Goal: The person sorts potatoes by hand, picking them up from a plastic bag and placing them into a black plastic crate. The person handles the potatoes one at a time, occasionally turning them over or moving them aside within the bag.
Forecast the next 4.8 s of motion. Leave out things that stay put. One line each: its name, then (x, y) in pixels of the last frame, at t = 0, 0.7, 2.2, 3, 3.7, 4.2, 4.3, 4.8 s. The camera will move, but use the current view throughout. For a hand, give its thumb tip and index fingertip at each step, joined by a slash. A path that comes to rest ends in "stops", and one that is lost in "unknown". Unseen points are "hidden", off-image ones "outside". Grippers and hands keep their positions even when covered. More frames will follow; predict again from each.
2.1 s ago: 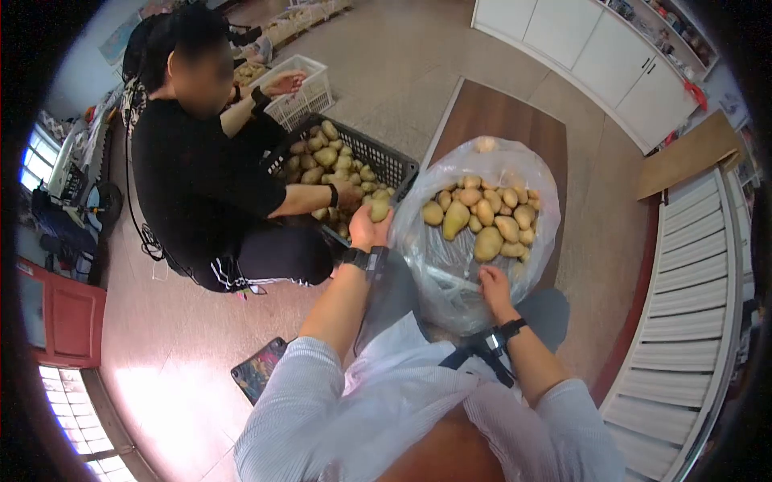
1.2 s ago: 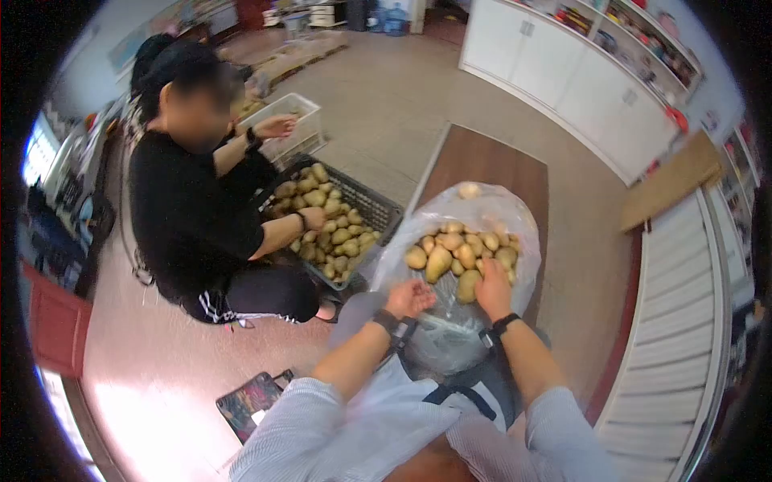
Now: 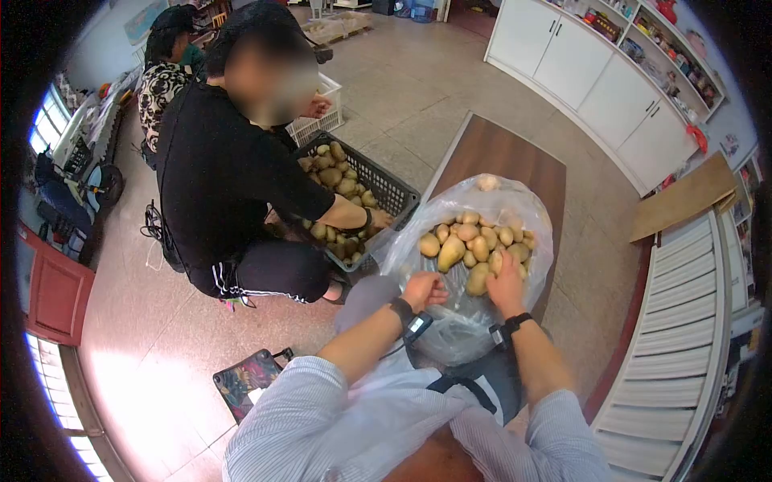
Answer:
medium yellow-brown potato: (497, 261) (441, 298) (356, 237) hidden hidden hidden hidden hidden
large yellow-brown potato: (479, 280) (479, 280) (480, 275) (477, 284) (476, 292) (477, 298) (478, 297) (453, 298)
left hand: (438, 276)/(439, 277) (446, 289)/(448, 283) (360, 236)/(354, 230) (408, 246)/(415, 247) (431, 275)/(434, 278) (437, 279)/(438, 283) (439, 280)/(440, 285) (454, 284)/(451, 288)
right hand: (494, 274)/(503, 250) (449, 287)/(451, 287) (471, 286)/(488, 263) (469, 299)/(484, 272) (471, 306)/(481, 278) (485, 296)/(482, 288) (489, 292)/(479, 288) (471, 285)/(456, 297)

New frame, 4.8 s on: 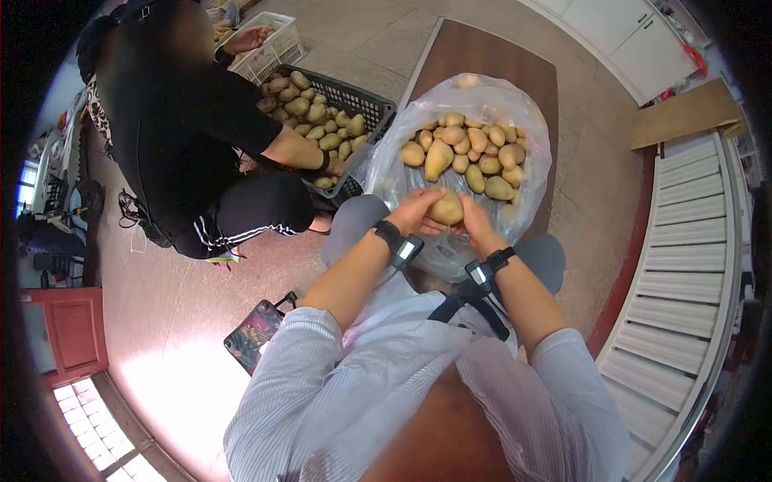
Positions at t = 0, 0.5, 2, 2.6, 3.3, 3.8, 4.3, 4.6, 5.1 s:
oblong greenish potato: (475, 178) (474, 176) (467, 198) (443, 200) (430, 186) (358, 150) hidden hidden hidden
pale oval potato: (499, 188) (499, 188) (499, 188) (499, 188) (493, 183) (495, 184) (489, 195) (488, 195) (481, 202)
left hand: (443, 191)/(442, 196) (434, 178)/(436, 182) (367, 149)/(372, 148) (434, 183)/(437, 192) (418, 171)/(426, 177) (345, 145)/(354, 142) (335, 162)/(329, 162) (330, 158)/(329, 162) (403, 166)/(407, 165)
right hand: (463, 191)/(449, 206) (471, 188)/(477, 169) (466, 208)/(467, 187) (452, 192)/(443, 197) (494, 182)/(508, 165) (496, 186)/(516, 163) (493, 188)/(508, 167) (491, 193)/(509, 178) (482, 203)/(497, 187)

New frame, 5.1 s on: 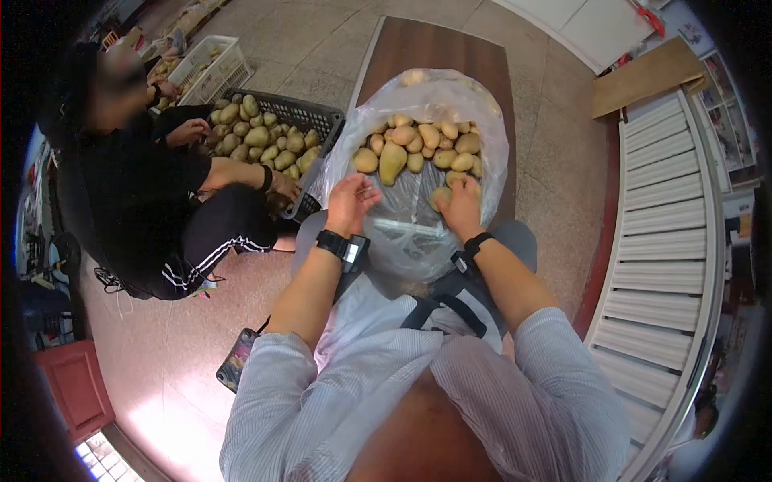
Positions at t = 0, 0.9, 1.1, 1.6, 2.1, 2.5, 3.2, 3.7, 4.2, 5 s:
pale oval potato: (440, 198) (434, 203) (443, 196) (402, 198) (372, 181) (295, 162) (271, 176) hidden hidden hidden
left hand: (355, 176)/(359, 174) (374, 188)/(375, 189) (377, 189)/(378, 190) (391, 191)/(398, 198) (358, 176)/(369, 175) (284, 159)/(293, 155) (265, 175)/(271, 174) (319, 169)/(319, 166) (343, 165)/(348, 164) (350, 167)/(354, 166)
right hand: (441, 199)/(454, 181) (437, 220)/(433, 197) (438, 209)/(440, 186) (399, 205)/(402, 189) (423, 191)/(429, 181) (461, 190)/(476, 172) (460, 201)/(479, 185) (466, 192)/(479, 185) (459, 192)/(470, 183) (457, 200)/(473, 197)

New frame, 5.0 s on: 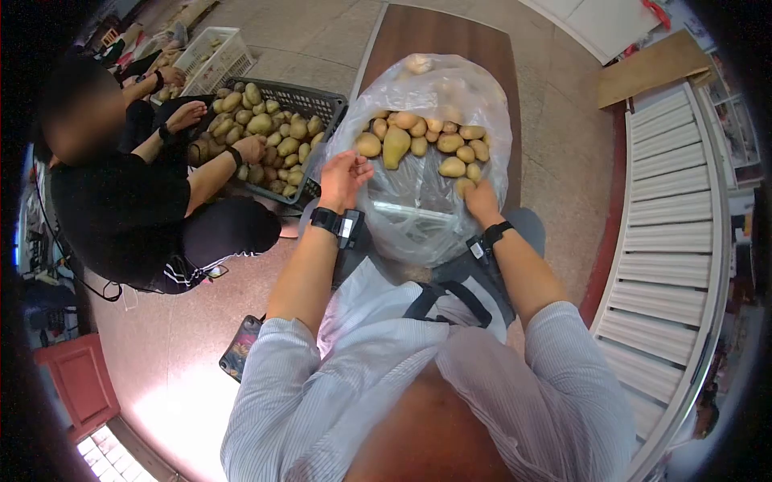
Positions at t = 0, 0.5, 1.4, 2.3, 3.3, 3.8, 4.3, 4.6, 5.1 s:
small yellow potato: (464, 187) (463, 184) (385, 190) (336, 163) (282, 175) hidden hidden hidden hidden
oval golden potato: (452, 167) (452, 167) (452, 167) (446, 171) (436, 185) (429, 179) (398, 180) (392, 190) (386, 180)
oblong yellow-green potato: (473, 172) (473, 172) (473, 172) (473, 172) (473, 172) (473, 172) (473, 172) (473, 172) (455, 161)
left hand: (352, 154)/(356, 153) (378, 174)/(381, 175) (383, 177)/(390, 181) (324, 155)/(336, 151) (278, 171)/(279, 168) (282, 170)/(285, 165) (375, 166)/(382, 172) (385, 174)/(395, 183) (371, 168)/(382, 174)
right hand: (461, 186)/(478, 183) (455, 191)/(466, 177) (411, 189)/(414, 181) (447, 181)/(451, 162) (436, 195)/(440, 174) (427, 179)/(425, 181) (405, 177)/(405, 194) (401, 181)/(408, 193) (449, 170)/(459, 151)

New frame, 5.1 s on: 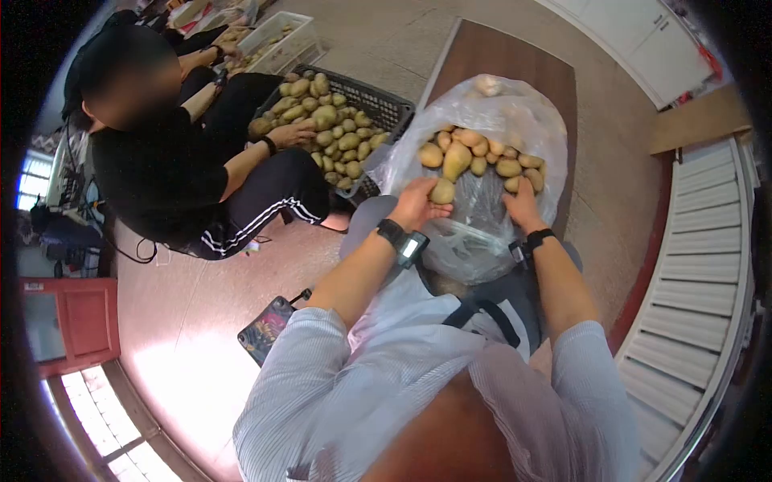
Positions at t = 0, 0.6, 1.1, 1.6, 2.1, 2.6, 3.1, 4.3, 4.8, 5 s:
oval golden potato: (443, 192) (363, 153) (348, 155) hidden hidden hidden hidden hidden hidden hidden
oblong yellow-green potato: (514, 184) (485, 207) (479, 204) (462, 192) (452, 200) (404, 162) (352, 159) hidden hidden hidden
small yellow-green potato: (527, 201) (527, 201) (527, 201) (527, 201) (527, 201) (528, 196) (524, 205) (442, 194) (384, 156) (346, 146)
left hand: (433, 177)/(442, 184) (355, 148)/(368, 145) (336, 159)/(342, 159) (435, 167)/(438, 170) (450, 188)/(453, 190) (395, 155)/(403, 153) (344, 155)/(344, 149) (439, 182)/(447, 190) (379, 149)/(386, 149) (345, 143)/(349, 142)
right hand: (505, 193)/(516, 176) (492, 214)/(493, 199) (477, 213)/(483, 195) (472, 184)/(462, 200) (477, 189)/(480, 196) (521, 207)/(525, 191) (518, 217)/(520, 205) (450, 193)/(445, 197) (481, 196)/(481, 190) (509, 193)/(514, 186)

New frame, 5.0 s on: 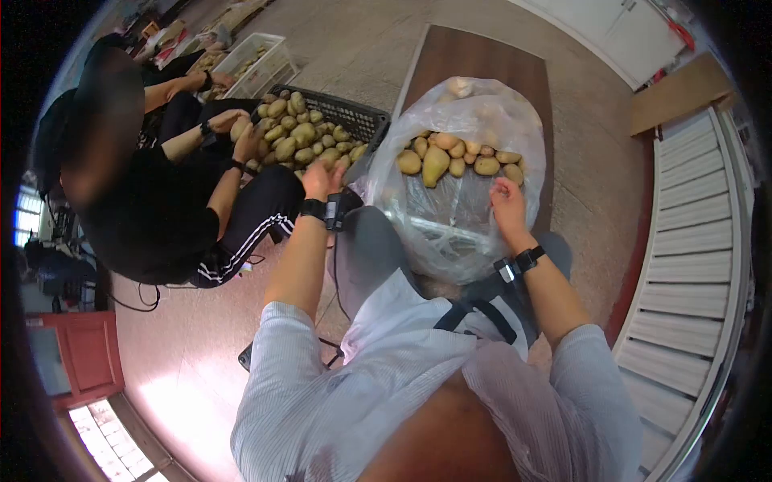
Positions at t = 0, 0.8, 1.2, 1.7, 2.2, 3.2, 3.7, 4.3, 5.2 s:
clear plastic bag of potatoes: (456, 178) (460, 173) (456, 175) (460, 177) (461, 179) (466, 198) (467, 204) (465, 167) (463, 178)
left hand: (325, 159)/(329, 158) (398, 178)/(379, 183) (403, 181)/(381, 187) (419, 200)/(413, 204) (413, 202)/(411, 204) (412, 200)/(396, 196) (411, 167)/(399, 163) (419, 129)/(414, 125) (396, 184)/(379, 158)
right hand: (490, 191)/(494, 183) (508, 193)/(512, 202) (500, 194)/(496, 201) (497, 202)/(496, 209) (496, 216)/(493, 223) (525, 213)/(543, 201) (483, 177)/(480, 173) (494, 95)/(506, 88) (484, 167)/(484, 150)

